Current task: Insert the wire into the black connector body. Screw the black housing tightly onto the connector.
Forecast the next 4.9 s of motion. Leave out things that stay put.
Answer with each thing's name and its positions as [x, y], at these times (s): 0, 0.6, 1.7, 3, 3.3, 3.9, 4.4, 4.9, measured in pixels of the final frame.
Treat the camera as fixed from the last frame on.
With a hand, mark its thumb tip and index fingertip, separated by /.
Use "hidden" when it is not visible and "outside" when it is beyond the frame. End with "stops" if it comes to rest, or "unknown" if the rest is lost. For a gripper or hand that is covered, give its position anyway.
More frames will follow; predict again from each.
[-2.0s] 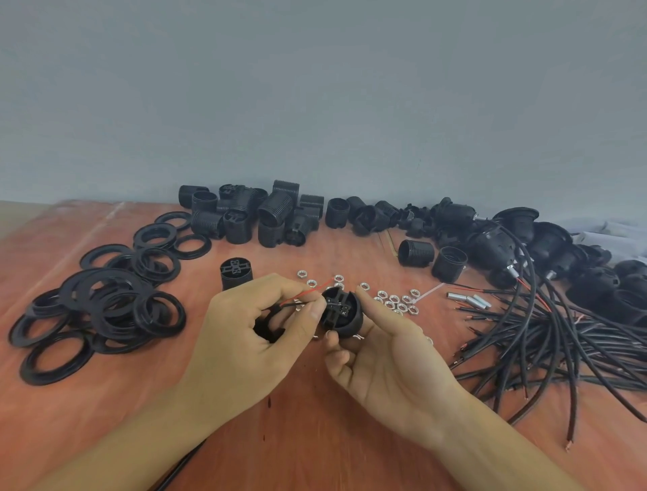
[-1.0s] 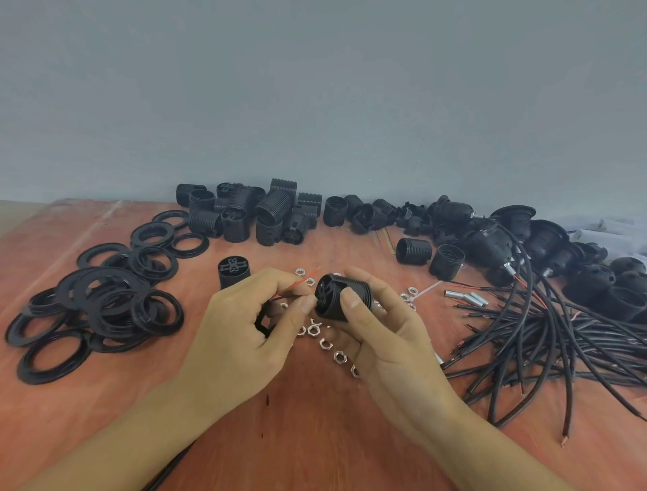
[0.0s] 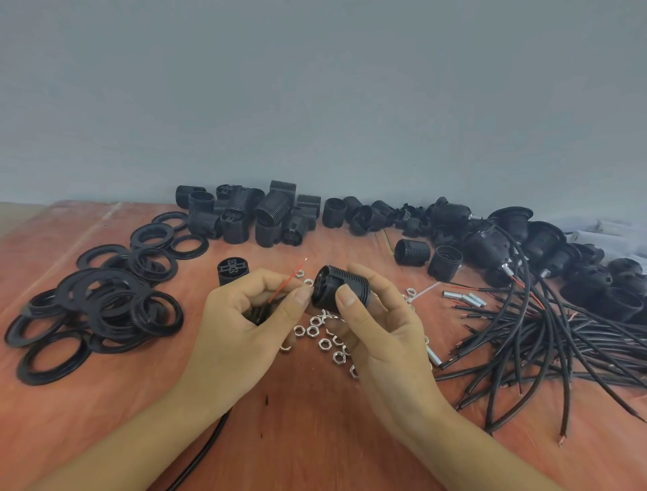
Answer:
black threaded connector body: [341, 290] [352, 291] [350, 306] [348, 303] [347, 303] [367, 286] [355, 293] [356, 293]
black domed housing cap: [257, 315] hidden hidden hidden hidden [325, 318] stops
black two-core wire: [210, 442] [219, 453] [240, 442] [216, 454] [211, 452] [256, 439] [266, 440] [260, 444]
left hand: [308, 291]/[311, 295] [326, 298]/[331, 306] [324, 304]/[329, 304] [319, 292]/[321, 306] [316, 295]/[320, 301] [356, 342]/[353, 278] [364, 348]/[340, 266] [363, 349]/[341, 271]
right hand: [343, 294]/[339, 265] [348, 288]/[346, 258] [365, 300]/[347, 274] [353, 301]/[342, 263] [352, 304]/[342, 262] [365, 279]/[369, 254] [353, 287]/[352, 251] [356, 285]/[352, 259]

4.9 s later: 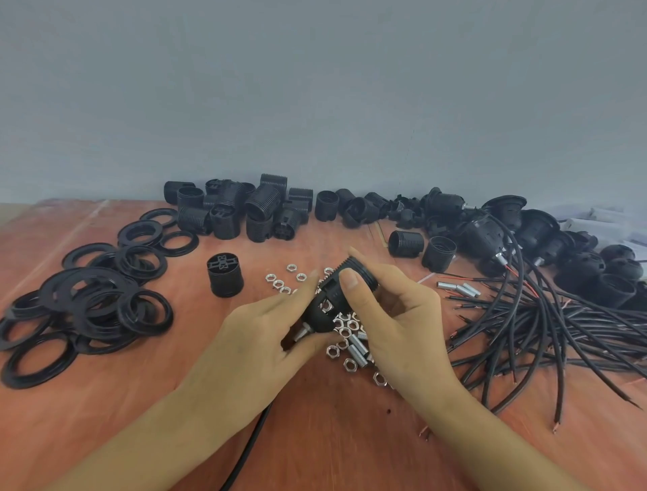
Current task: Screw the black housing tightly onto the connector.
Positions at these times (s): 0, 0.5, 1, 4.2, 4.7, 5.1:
black threaded connector body: [347, 286] [346, 294] [351, 311] hidden [298, 292] [336, 307]
black domed housing cap: [319, 315] [321, 314] [322, 319] hidden [283, 301] [320, 315]
black two-core wire: [251, 442] [247, 441] [222, 445] hidden [211, 427] [200, 458]
black plastic shade ring: hidden hidden hidden hidden [305, 218] [371, 282]
heap of black plastic rings: [89, 300] [89, 300] [89, 300] hidden [54, 298] [54, 298]
left hand: [354, 342]/[332, 264] [341, 331]/[355, 304] [340, 329]/[354, 326] unknown
right hand: [346, 278]/[341, 252] [347, 281]/[331, 264] [339, 271]/[351, 314] unknown

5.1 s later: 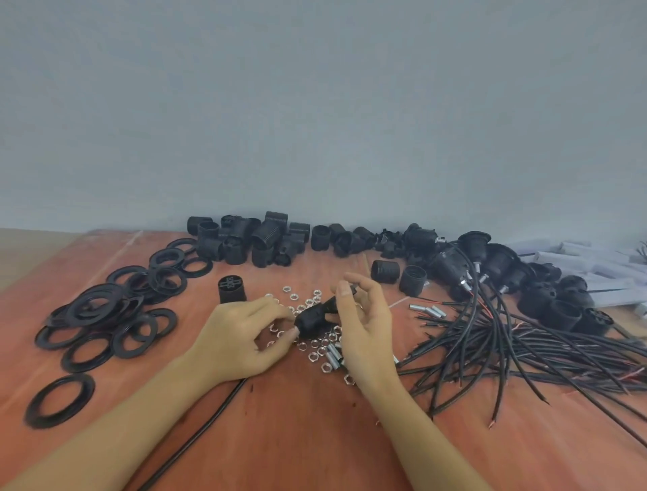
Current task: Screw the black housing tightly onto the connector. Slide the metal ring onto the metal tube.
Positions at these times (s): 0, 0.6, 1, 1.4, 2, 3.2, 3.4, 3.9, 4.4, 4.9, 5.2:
black threaded connector body: [314, 320] [311, 303] [313, 299] [315, 299] [306, 295] [457, 200] [492, 196] [439, 223] stops
black domed housing cap: [301, 326] [293, 311] [293, 304] [295, 302] [284, 298] [450, 215] [449, 217] [447, 222] stops
black two-core wire: [202, 429] [217, 412] [210, 408] [208, 400] [206, 398] [478, 341] [514, 333] [492, 308] [473, 286] stops
black plastic shade ring: [341, 300] [333, 284] [331, 290] [329, 293] [319, 293] [459, 188] [484, 187] [437, 218] stops
heap of black plastic rings: [103, 310] [103, 310] [103, 310] [103, 310] [103, 310] [103, 310] [103, 310] [103, 310] [113, 299] [151, 287] [151, 287]
left hand: [294, 323]/[289, 318] [311, 317]/[310, 293] [317, 314]/[317, 277] [302, 291]/[316, 288] [298, 313]/[300, 273] [243, 227]/[255, 219] [241, 266]/[240, 252] [233, 267]/[230, 257] [196, 279]/[173, 270] [221, 267]/[229, 254] [281, 255]/[288, 250]
right hand: [335, 286]/[337, 278] [336, 285]/[335, 301] [328, 296]/[336, 281] [333, 308]/[331, 276] [360, 266]/[339, 311] [459, 186]/[450, 201] [479, 189]/[504, 184] [439, 233]/[447, 210] [372, 280]/[376, 253] [374, 289]/[376, 266] [340, 307]/[352, 295]

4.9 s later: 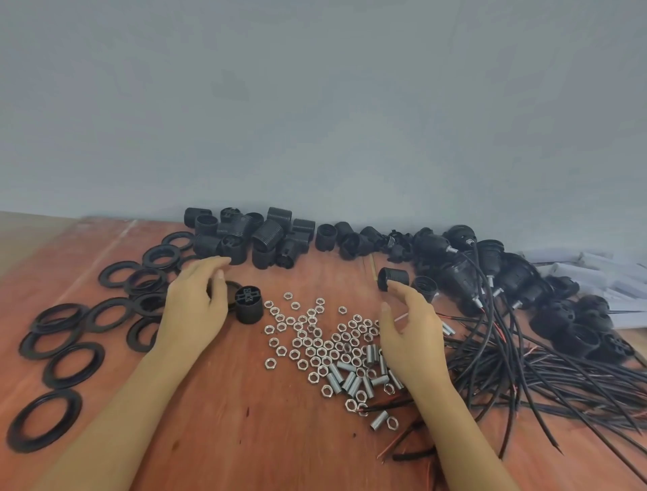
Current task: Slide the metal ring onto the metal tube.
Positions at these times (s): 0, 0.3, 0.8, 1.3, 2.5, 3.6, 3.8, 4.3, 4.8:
metal ring nut: hidden hidden [317, 332] [319, 300] [320, 317] stops
threaded metal tube: hidden hidden [365, 337] [367, 302] [328, 318] stops
left hand: [219, 274]/[228, 258] [285, 271]/[292, 265] [328, 329]/[325, 324] [319, 305]/[319, 303] [324, 323]/[322, 307] [331, 329]/[329, 312] [326, 323]/[326, 307] [333, 328]/[330, 309] [328, 328]/[326, 305]
right hand: [382, 306]/[385, 279] [345, 322]/[358, 307] [351, 333]/[358, 330] [364, 309]/[358, 299] [333, 324]/[335, 308] [346, 313]/[338, 311] [333, 319]/[323, 318] [347, 304]/[336, 349] [344, 302]/[334, 345]

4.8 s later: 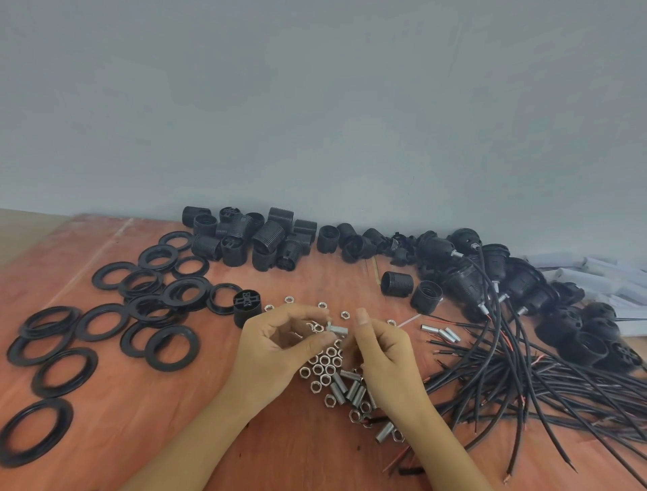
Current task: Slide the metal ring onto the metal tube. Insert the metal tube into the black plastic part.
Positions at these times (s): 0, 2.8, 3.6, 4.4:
metal ring nut: [329, 328] [341, 335] [296, 298] [297, 297]
threaded metal tube: [337, 330] [345, 338] [296, 301] [297, 299]
left hand: [333, 336]/[331, 312] [336, 341]/[332, 333] [295, 302]/[301, 283] [295, 304]/[299, 286]
right hand: [350, 309]/[339, 354] [355, 311]/[340, 360] [387, 259]/[388, 256] [393, 253]/[405, 245]

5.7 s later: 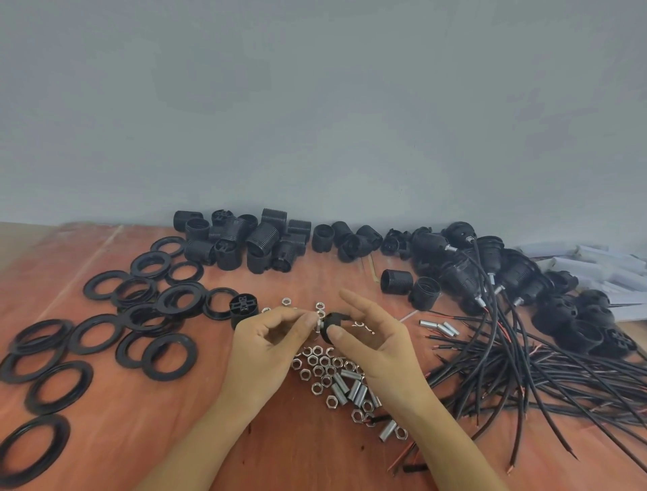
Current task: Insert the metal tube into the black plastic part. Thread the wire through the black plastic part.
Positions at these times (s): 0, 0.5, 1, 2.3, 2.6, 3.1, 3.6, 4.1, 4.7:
metal ring nut: [318, 323] [319, 322] [331, 333] [309, 319] [317, 321] stops
threaded metal tube: [316, 323] [318, 322] [330, 333] [307, 319] [315, 321] stops
black domed plastic cap: [332, 327] [334, 322] [345, 335] [323, 323] [330, 325] stops
left hand: [314, 317]/[322, 315] [313, 319]/[320, 313] [328, 329]/[332, 323] [306, 313]/[317, 312] [312, 318]/[321, 316] [313, 319]/[321, 318] [314, 319]/[323, 319] [308, 316]/[319, 315] [313, 318]/[321, 318]
right hand: [332, 332]/[336, 292] [330, 341]/[337, 302] [357, 305]/[342, 336] [322, 341]/[318, 309] [354, 308]/[351, 356] [330, 332]/[323, 337] [335, 326]/[326, 328] [408, 392]/[400, 359] [383, 312]/[383, 305]

